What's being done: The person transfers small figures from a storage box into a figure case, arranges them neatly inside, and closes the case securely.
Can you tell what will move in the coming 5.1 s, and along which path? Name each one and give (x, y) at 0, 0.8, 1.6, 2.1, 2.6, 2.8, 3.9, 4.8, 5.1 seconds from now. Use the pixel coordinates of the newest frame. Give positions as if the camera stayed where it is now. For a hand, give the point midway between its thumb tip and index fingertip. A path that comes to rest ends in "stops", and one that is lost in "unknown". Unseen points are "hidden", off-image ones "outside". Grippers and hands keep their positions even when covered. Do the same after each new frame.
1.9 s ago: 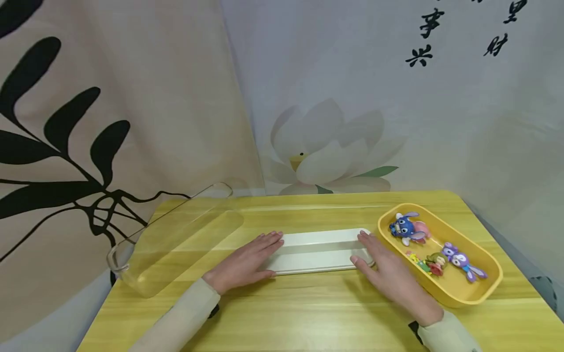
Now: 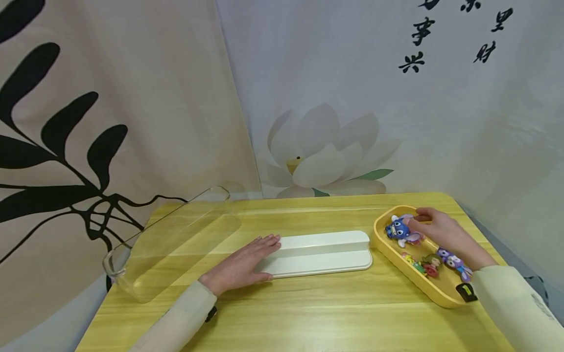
blue Stitch figure: (399, 230) (397, 230) (395, 225) (404, 223) (410, 217) (408, 216) (347, 240) (304, 251) (298, 251)
right hand: (405, 215) (394, 226) (386, 228) (399, 224) (404, 219) (404, 218) (345, 240) (300, 250) (294, 251)

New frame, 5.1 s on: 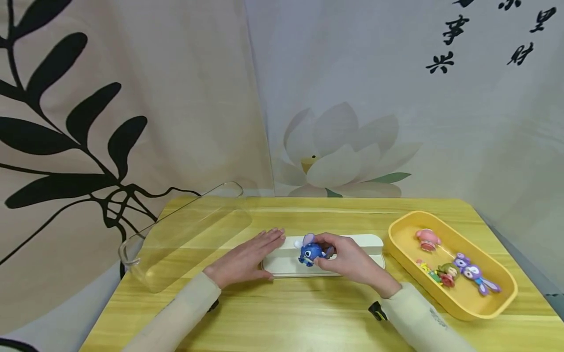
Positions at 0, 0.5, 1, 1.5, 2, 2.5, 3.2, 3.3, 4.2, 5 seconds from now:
blue Stitch figure: (311, 252) (299, 256) (292, 260) (290, 259) stops
right hand: (306, 252) (293, 253) (285, 258) (284, 258) (281, 257) (291, 247) (341, 239) (350, 239) (420, 243) (421, 248)

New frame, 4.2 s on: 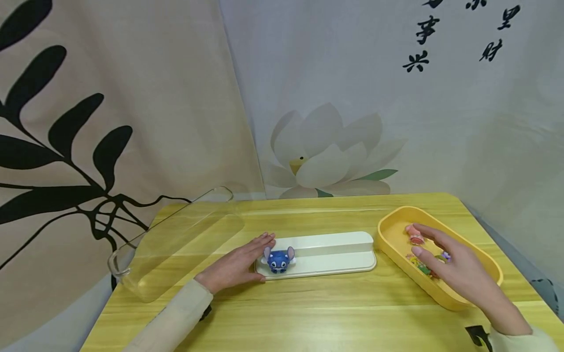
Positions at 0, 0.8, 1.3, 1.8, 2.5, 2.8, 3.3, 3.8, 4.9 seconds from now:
coral pink figure with green base: (420, 266) (420, 266) (420, 266) (420, 266) (415, 260) (413, 257) (420, 255) (421, 246) (376, 246)
right hand: (407, 237) (409, 242) (404, 243) (404, 249) (404, 258) (404, 257) (413, 247) (416, 241) (371, 243)

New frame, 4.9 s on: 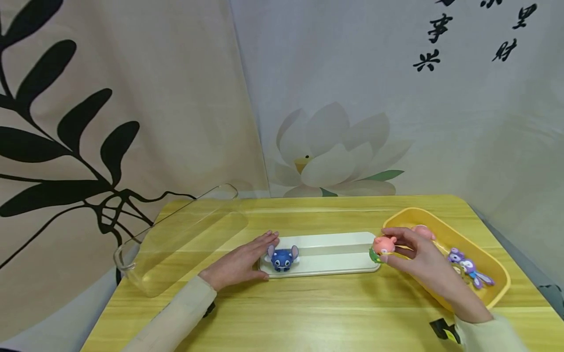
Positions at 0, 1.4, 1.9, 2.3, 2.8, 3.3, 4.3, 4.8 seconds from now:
coral pink figure with green base: (382, 247) (322, 253) (315, 252) (311, 254) (309, 257) stops
right hand: (376, 244) (314, 252) (307, 250) (303, 255) (301, 259) (299, 258) (312, 248) (333, 243)

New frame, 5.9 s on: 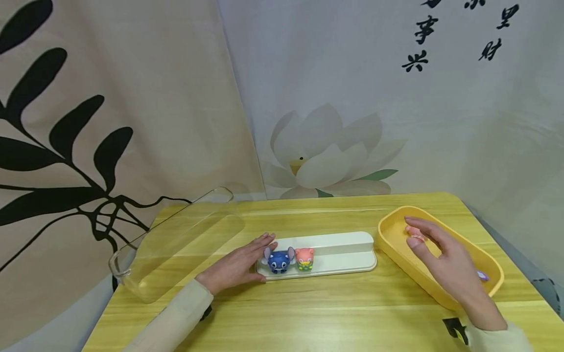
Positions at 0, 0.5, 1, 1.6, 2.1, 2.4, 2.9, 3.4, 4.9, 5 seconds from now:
right hand: (401, 230) (427, 227) (443, 215) (433, 201) (417, 202) (412, 206) (407, 213) (404, 216) (403, 227) (405, 227)

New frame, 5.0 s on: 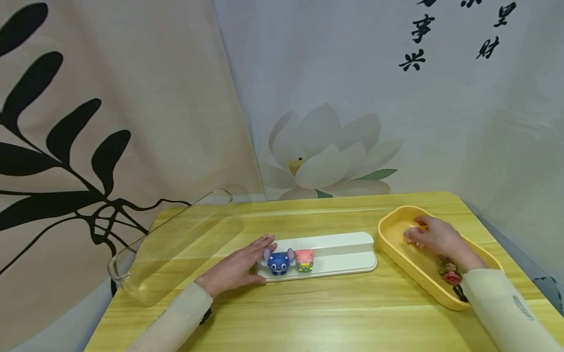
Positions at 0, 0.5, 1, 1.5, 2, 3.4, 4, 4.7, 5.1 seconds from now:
pink figure with yellow-green cap: (414, 234) (414, 233) (416, 231) (420, 227) (421, 221) (388, 228) (366, 234) (344, 244) (337, 247)
right hand: (404, 226) (403, 236) (409, 233) (409, 227) (412, 217) (381, 222) (362, 229) (341, 241) (335, 244)

